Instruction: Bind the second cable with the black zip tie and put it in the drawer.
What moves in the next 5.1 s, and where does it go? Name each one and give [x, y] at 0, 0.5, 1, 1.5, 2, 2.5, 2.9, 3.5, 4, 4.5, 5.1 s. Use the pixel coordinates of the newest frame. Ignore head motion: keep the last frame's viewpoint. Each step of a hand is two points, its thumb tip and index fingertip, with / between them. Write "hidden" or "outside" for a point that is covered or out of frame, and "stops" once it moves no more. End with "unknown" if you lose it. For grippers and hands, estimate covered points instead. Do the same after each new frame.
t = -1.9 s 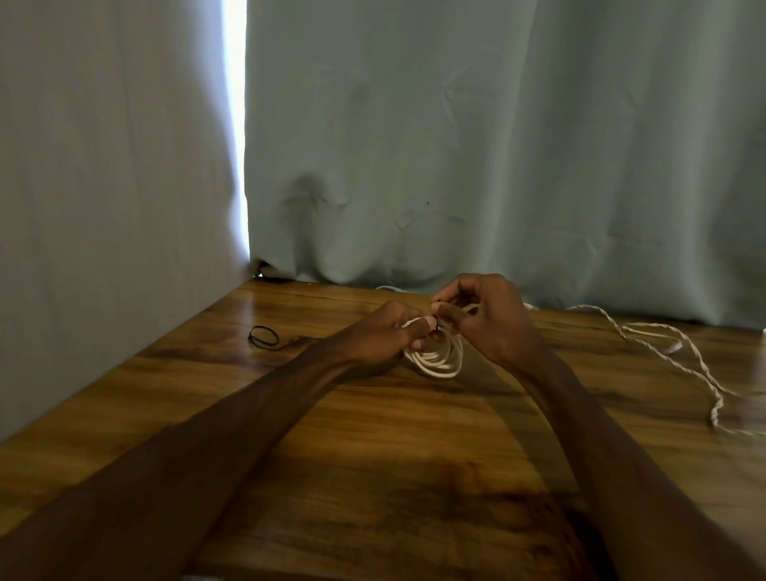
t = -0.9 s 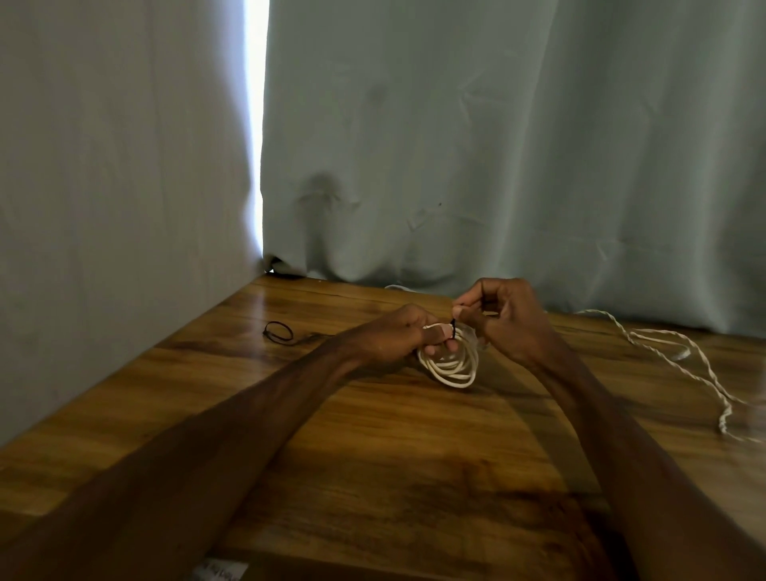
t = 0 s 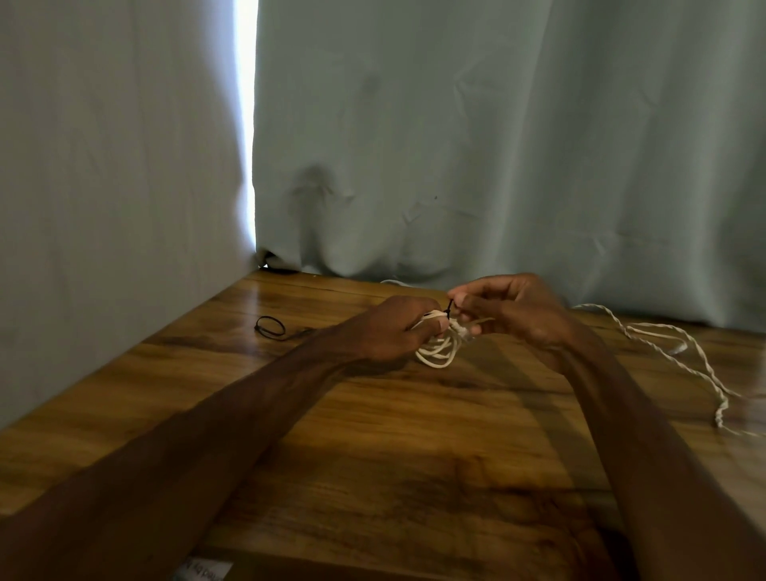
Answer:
black zip tie: [450, 309] [456, 312] [456, 314] [459, 317] stops
left hand: [445, 319]/[439, 333] [451, 322]/[447, 330] [460, 326]/[465, 329] [459, 330]/[465, 338] [461, 332]/[463, 336] [462, 333]/[457, 337] [462, 333]/[458, 339] [461, 333]/[454, 340] [460, 331]/[458, 337] [462, 332]/[457, 340] [462, 332]/[449, 344]
right hand: [462, 303]/[454, 297] [466, 306]/[459, 298] [464, 308]/[455, 302] [466, 309]/[458, 304] [463, 309]/[457, 308] [465, 312]/[457, 310] [464, 308]/[456, 308] [463, 310]/[456, 309] [463, 311]/[456, 309] [466, 314]/[461, 309] [473, 318]/[465, 310]

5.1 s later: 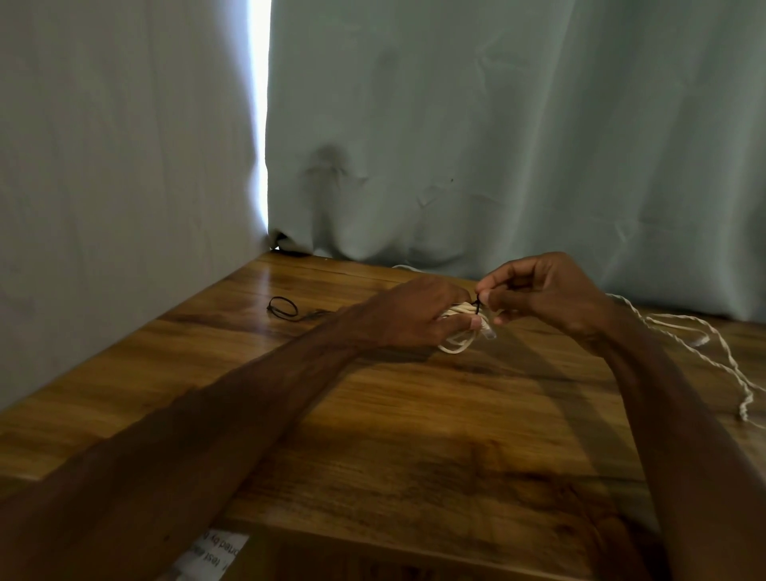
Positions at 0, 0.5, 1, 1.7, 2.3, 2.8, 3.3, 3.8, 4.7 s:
left hand: [479, 316]/[465, 328] [485, 319]/[480, 330] [484, 318]/[489, 328] [485, 322]/[479, 330] [486, 325]/[471, 333] [487, 326]/[474, 334] [491, 322]/[487, 336] [489, 325]/[471, 335] [486, 324]/[468, 333]

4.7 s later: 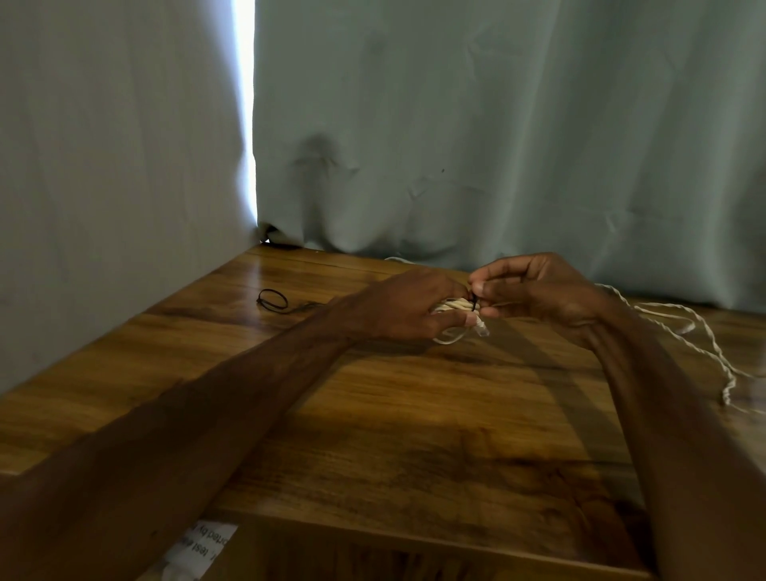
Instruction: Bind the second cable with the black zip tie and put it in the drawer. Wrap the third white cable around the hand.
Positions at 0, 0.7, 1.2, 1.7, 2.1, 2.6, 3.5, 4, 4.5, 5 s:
coiled white cable: [457, 319] [455, 319] [456, 320] [449, 317] [447, 307] [454, 310] outside outside outside outside
black zip tie: [474, 303] [474, 304] [474, 305] [466, 292] [463, 278] [456, 287] outside outside outside outside
left hand: [475, 314]/[458, 323] [476, 313]/[458, 323] [474, 316]/[458, 324] [469, 307]/[462, 321] [470, 296]/[462, 300] [456, 306]/[450, 285] outside outside outside outside
right hand: [486, 295]/[474, 282] [483, 297]/[472, 284] [486, 301]/[474, 286] [479, 290]/[469, 276] [477, 292]/[463, 272] [469, 310]/[466, 288] outside outside outside outside

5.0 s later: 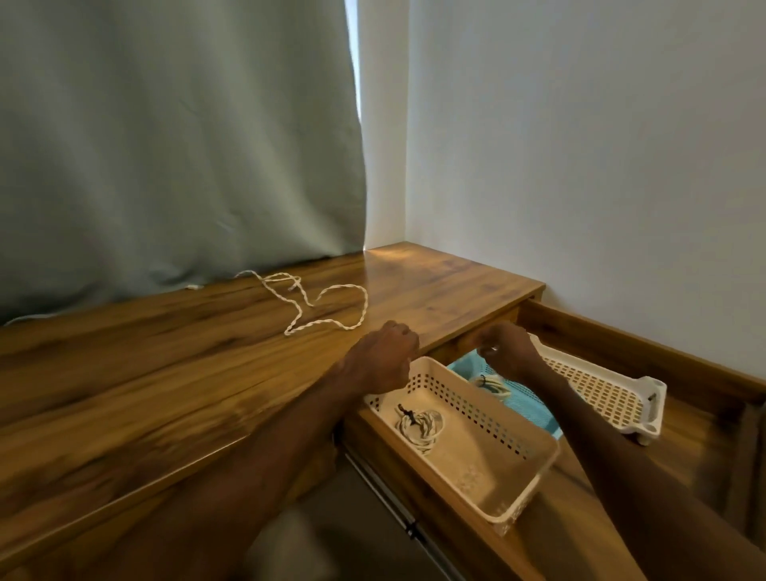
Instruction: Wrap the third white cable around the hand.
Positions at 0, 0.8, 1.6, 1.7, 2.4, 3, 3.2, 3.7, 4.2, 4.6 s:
twisted white cable: [300, 308] [300, 308] [294, 312] [287, 310] [218, 324] [231, 338] [240, 332] [205, 331] [205, 315] [232, 274]
left hand: [409, 359]/[416, 344] [200, 367]/[210, 365] [204, 341]/[212, 335] [197, 335]/[202, 323] [104, 299]/[117, 295] [60, 281]/[78, 296] [98, 289]/[77, 309] [3, 289]/[6, 315] outside [36, 291]/[46, 304]
right hand: [487, 354]/[471, 348] [287, 323]/[285, 328] [267, 300]/[280, 301] [258, 290]/[266, 301] [197, 281]/[190, 283] [231, 283]/[230, 294] [246, 312]/[244, 309] [132, 368]/[136, 332] [184, 355]/[172, 361] [275, 331]/[261, 331]

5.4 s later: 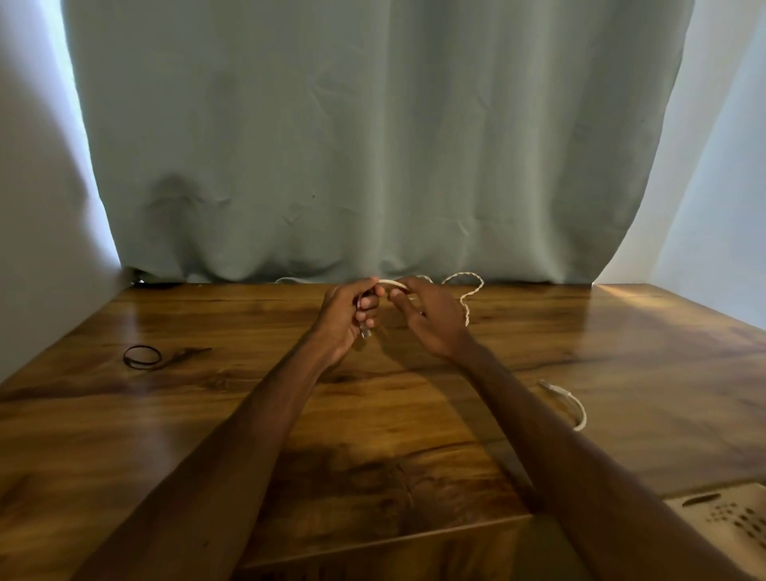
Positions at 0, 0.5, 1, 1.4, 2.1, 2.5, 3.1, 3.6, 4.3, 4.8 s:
twisted white cable: [467, 294] [457, 296] [472, 306] [482, 305] [479, 304] [468, 319] [434, 309] [423, 283] [421, 318] [368, 309]
left hand: [375, 279]/[379, 293] [381, 276]/[390, 269] [346, 291]/[352, 264] [345, 301]/[346, 267] [391, 290]/[393, 319] [362, 278]/[371, 274] [298, 309]/[293, 312] [360, 318]/[360, 326] [419, 334]/[407, 353] [297, 300]/[306, 303]
right hand: [398, 292]/[394, 289] [370, 311]/[369, 308] [363, 329]/[378, 358] [372, 339]/[365, 359] [398, 289]/[387, 292] [357, 333]/[358, 343] [456, 297]/[457, 293] [416, 266]/[365, 271] [422, 269]/[400, 280] [414, 328]/[432, 336]

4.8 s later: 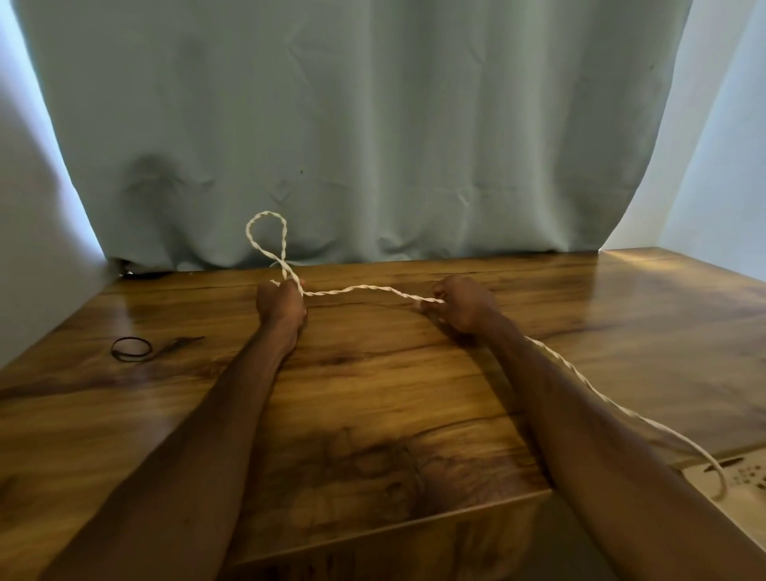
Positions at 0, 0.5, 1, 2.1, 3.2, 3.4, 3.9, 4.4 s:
twisted white cable: [365, 287] [371, 261] [365, 267] [378, 282] [412, 297] [400, 296] [387, 312] [345, 304]
left hand: [290, 282]/[300, 285] [310, 280]/[314, 290] [287, 266]/[291, 283] [302, 277]/[300, 292] [378, 255]/[388, 293] [372, 240]/[370, 286] [373, 234]/[399, 236] [303, 242]/[320, 234]
right hand: [414, 304]/[434, 311] [397, 264]/[408, 268] [384, 285]/[394, 297] [429, 288]/[459, 242] [378, 282]/[387, 267] [407, 270]/[407, 270] [387, 297]/[391, 281] [365, 326]/[352, 319]

